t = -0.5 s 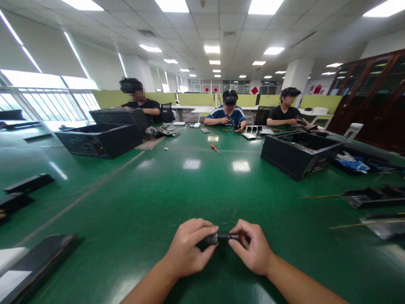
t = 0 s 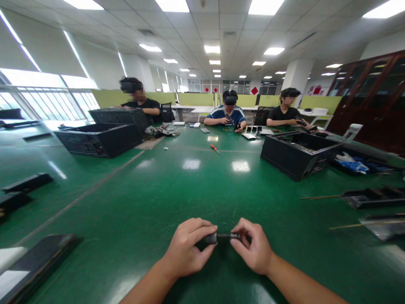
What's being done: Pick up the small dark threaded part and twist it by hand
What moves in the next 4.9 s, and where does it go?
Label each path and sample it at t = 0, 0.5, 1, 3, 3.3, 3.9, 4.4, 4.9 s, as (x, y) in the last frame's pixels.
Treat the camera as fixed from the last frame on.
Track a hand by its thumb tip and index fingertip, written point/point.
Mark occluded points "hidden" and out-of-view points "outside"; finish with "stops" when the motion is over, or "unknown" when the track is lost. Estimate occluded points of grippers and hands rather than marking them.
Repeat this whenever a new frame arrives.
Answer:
small dark knob with threaded shaft: (213, 238) (213, 237) (213, 238) (85, 274) (85, 274) (111, 247) (122, 237) (212, 233)
small dark coil spring: (234, 236) (237, 235) (238, 236) (192, 230) (176, 231) (144, 231) (122, 232) (219, 230)
left hand: (212, 241)/(219, 231) (212, 240)/(219, 231) (212, 240)/(218, 230) (188, 240)/(191, 226) unknown
right hand: (233, 242)/(234, 238) (234, 242)/(236, 239) (235, 240)/(239, 240) (236, 258)/(219, 263) (234, 261)/(218, 263) (231, 267)/(216, 264) (229, 265)/(215, 257) (226, 249)/(225, 222)

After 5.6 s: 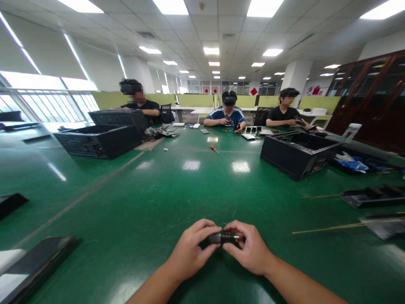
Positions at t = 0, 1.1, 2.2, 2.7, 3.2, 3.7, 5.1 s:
small dark coil spring: (227, 239) (227, 237) (227, 237) (227, 236) (226, 237) (232, 233) (237, 229)
left hand: (216, 242)/(223, 232) (217, 244)/(222, 231) (216, 245)/(221, 231) (215, 244)/(221, 230) (216, 244)/(221, 231) (214, 240)/(220, 228) (210, 237)/(216, 225)
right hand: (226, 247)/(224, 237) (224, 242)/(225, 240) (226, 241)/(225, 240) (227, 240)/(227, 241) (228, 241)/(228, 240) (230, 238)/(230, 238) (235, 231)/(237, 241)

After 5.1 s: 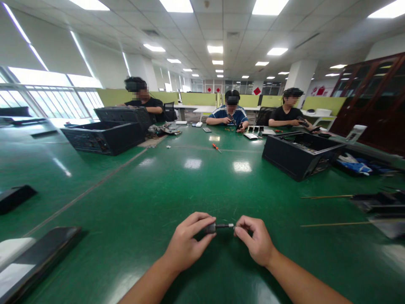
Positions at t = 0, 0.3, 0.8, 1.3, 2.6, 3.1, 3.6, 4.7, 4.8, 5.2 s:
small dark knob with threaded shaft: (213, 227) (205, 217) (127, 237) (88, 259) (88, 259) hidden hidden (212, 226) (212, 229) (215, 237)
small dark coil spring: (238, 226) (240, 232) (234, 228) (228, 242) hidden hidden hidden (221, 225) (222, 227) (226, 235)
left hand: (211, 233)/(217, 222) (208, 222)/(207, 211) (136, 236)/(130, 225) (172, 257)/(171, 231) unknown
right hand: (236, 228)/(237, 238) (241, 220)/(246, 244) (234, 223)/(240, 241) (230, 242)/(228, 246) (230, 258)/(216, 252) (230, 260)/(216, 251) (228, 254)/(217, 244) (224, 242)/(239, 251) (228, 235)/(237, 238) (225, 238)/(222, 237)

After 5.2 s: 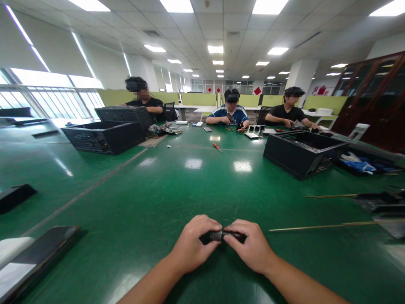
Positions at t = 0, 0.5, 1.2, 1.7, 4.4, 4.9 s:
small dark knob with threaded shaft: (216, 236) (214, 234) (213, 231) (211, 230) (103, 260) (110, 249)
left hand: (218, 240)/(222, 232) (216, 239)/(220, 230) (214, 235)/(217, 225) (212, 233)/(215, 224) unknown
right hand: (226, 237)/(223, 236) (228, 238)/(225, 236) (231, 234)/(228, 231) (232, 231)/(229, 229) (235, 257)/(218, 250) (235, 259)/(218, 252)

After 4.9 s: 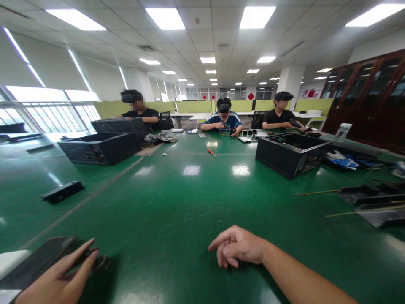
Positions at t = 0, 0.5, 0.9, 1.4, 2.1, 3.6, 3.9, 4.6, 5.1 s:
small dark knob with threaded shaft: (107, 254) (112, 248) (205, 217) (207, 229) (209, 232) (207, 228) (206, 228) (205, 226) (203, 226)
small dark coil spring: hidden (106, 247) (209, 218) (218, 230) (222, 234) (222, 229) (224, 229) (226, 226) (228, 224)
right hand: (224, 256)/(209, 252) (218, 255)/(208, 248) (222, 237)/(221, 214) (222, 236)/(219, 220) (220, 234)/(220, 237) (223, 233)/(223, 233) (224, 231)/(224, 233) (225, 228)/(225, 231) (226, 227)/(226, 228)

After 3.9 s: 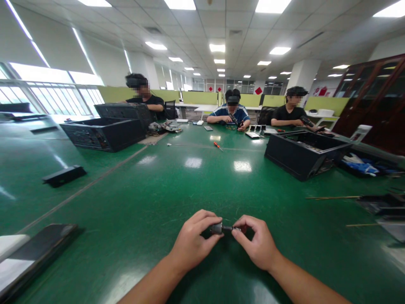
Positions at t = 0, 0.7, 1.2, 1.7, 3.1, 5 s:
small dark knob with threaded shaft: (218, 228) (216, 226) (214, 225) (214, 222) (93, 251) (160, 210)
small dark coil spring: (234, 228) (237, 226) (239, 224) (241, 222) (235, 231) (159, 206)
left hand: (219, 232)/(223, 221) (218, 230)/(222, 219) (216, 229)/(219, 218) (215, 227)/(218, 216) (188, 244)/(189, 218) (169, 214)/(164, 202)
right hand: (235, 230)/(234, 233) (236, 228)/(235, 231) (237, 227)/(236, 227) (239, 226)/(237, 226) (238, 230)/(231, 234) (228, 253)/(217, 227)

